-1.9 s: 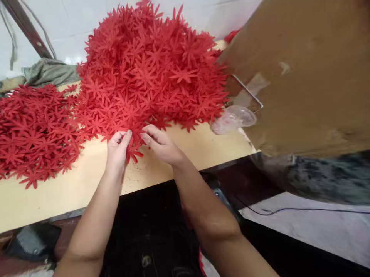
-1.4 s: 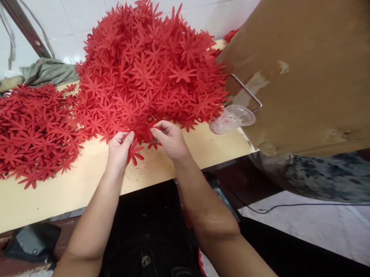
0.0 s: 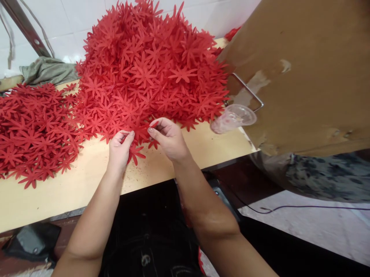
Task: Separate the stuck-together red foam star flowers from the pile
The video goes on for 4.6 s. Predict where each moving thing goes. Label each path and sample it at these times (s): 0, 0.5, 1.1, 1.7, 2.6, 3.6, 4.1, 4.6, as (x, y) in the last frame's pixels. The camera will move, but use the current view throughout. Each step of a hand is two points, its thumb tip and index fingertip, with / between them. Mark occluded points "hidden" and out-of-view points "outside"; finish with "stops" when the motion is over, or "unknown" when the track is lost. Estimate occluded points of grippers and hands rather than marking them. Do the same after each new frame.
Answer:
small stack of red foam flowers: (133, 134) (132, 133) (140, 133) (135, 136) (139, 132) (134, 133) (135, 134) (122, 131)
left hand: (137, 132)/(134, 134) (137, 130)/(133, 133) (142, 133)/(134, 138) (135, 128)/(134, 133) (139, 129)/(139, 130) (138, 130)/(135, 134) (136, 127)/(132, 140) (123, 125)/(123, 135)
right hand: (145, 129)/(150, 129) (152, 114)/(151, 113) (142, 123)/(146, 129) (136, 130)/(137, 129) (143, 128)/(140, 128) (139, 124)/(141, 132) (132, 128)/(136, 135) (147, 108)/(146, 103)

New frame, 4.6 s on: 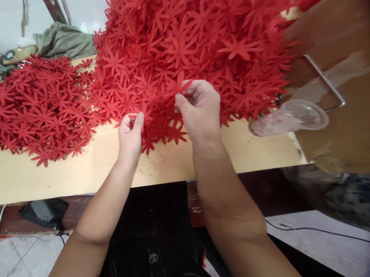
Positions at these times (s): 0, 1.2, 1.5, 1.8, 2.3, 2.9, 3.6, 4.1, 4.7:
small stack of red foam flowers: (140, 117) (138, 126) (159, 122) (163, 125) (153, 124) (156, 125) (158, 123) (165, 119) (142, 119)
red foam star flower: (178, 89) (178, 124) (173, 120) hidden hidden hidden hidden hidden hidden
left hand: (143, 110)/(140, 121) (131, 115)/(134, 103) (158, 119)/(157, 111) (170, 123)/(161, 123) (153, 113)/(149, 123) (159, 114)/(145, 130) (168, 121)/(159, 126) (168, 120)/(162, 115) (149, 113)/(146, 119)
right hand: (175, 91)/(174, 85) (178, 112)/(169, 115) (168, 119)/(162, 114) (154, 125)/(165, 120) (159, 123)/(160, 121) (158, 121)/(162, 121) (181, 104)/(185, 106) (167, 112)/(174, 121) (176, 107)/(175, 115)

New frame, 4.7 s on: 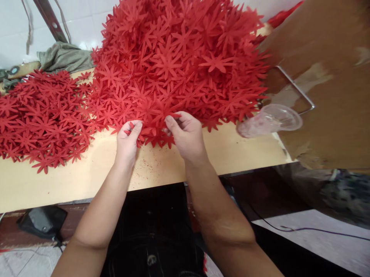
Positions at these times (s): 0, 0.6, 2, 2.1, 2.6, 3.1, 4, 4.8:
left hand: (143, 120)/(141, 126) (141, 118)/(141, 119) (120, 115)/(134, 116) (113, 116)/(132, 114) (128, 115)/(140, 112) (143, 124)/(140, 127) (108, 129)/(108, 111) (64, 111)/(63, 107)
right hand: (166, 114)/(167, 121) (147, 127)/(151, 120) (162, 117)/(175, 98) (152, 126)/(168, 103) (145, 127)/(143, 129) (145, 119)/(152, 130) (145, 121)/(143, 121) (142, 129)/(140, 128)

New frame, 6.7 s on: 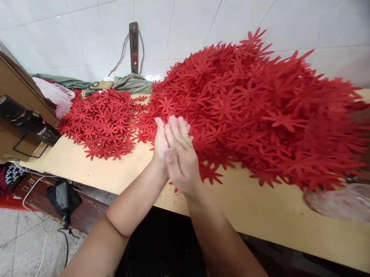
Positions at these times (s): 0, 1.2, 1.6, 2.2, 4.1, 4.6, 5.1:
clump of red foam flowers: (170, 142) (174, 144) (163, 149) (170, 143) (173, 131) (173, 136) (178, 139)
right hand: (174, 145)/(167, 117) (185, 145)/(180, 109) (166, 144)/(162, 116) (172, 137)/(163, 117) unknown

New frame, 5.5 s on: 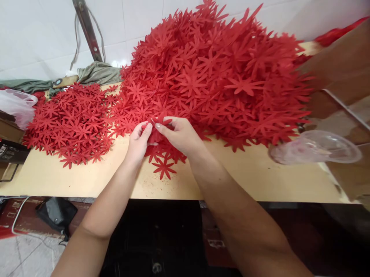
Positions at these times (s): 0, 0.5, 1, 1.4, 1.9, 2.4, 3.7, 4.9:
clump of red foam flowers: (154, 128) (146, 124) (143, 124) (145, 126) (158, 135) (168, 116) (172, 122) (176, 119)
left hand: (151, 125)/(151, 124) (148, 122)/(144, 126) (148, 118)/(148, 136) (148, 125)/(148, 131) (160, 129)/(153, 137) (144, 124)/(134, 113) (150, 105)/(144, 110) (155, 125)/(155, 119)
right hand: (154, 125)/(153, 129) (166, 112)/(168, 119) (173, 109)/(174, 115) (175, 110)/(174, 111) (155, 131)/(152, 127) (173, 112)/(174, 110) (170, 114)/(171, 114) (176, 111)/(182, 126)

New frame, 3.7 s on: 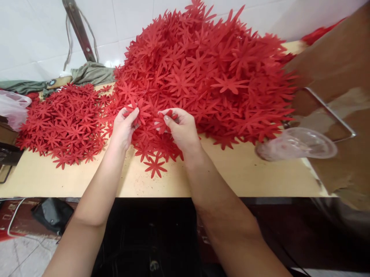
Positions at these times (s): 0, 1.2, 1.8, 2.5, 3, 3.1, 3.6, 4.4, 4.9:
clump of red foam flowers: (162, 122) (165, 119) (155, 124) (162, 121) (159, 121) (159, 123) (155, 123) (168, 119) (162, 124)
left hand: (140, 106)/(134, 111) (146, 125)/(146, 119) (148, 115)/(145, 121) (145, 114)/(141, 116) (155, 116)/(150, 118) (158, 118)/(152, 120) (156, 117)/(150, 121) (140, 111)/(135, 111) (162, 123)/(160, 116)
right hand: (160, 114)/(161, 114) (164, 112)/(172, 126) (152, 124)/(154, 124) (160, 120)/(164, 121) (162, 114)/(164, 121) (160, 115)/(162, 123) (156, 119)/(163, 128) (164, 115)/(170, 114) (161, 117)/(163, 120)

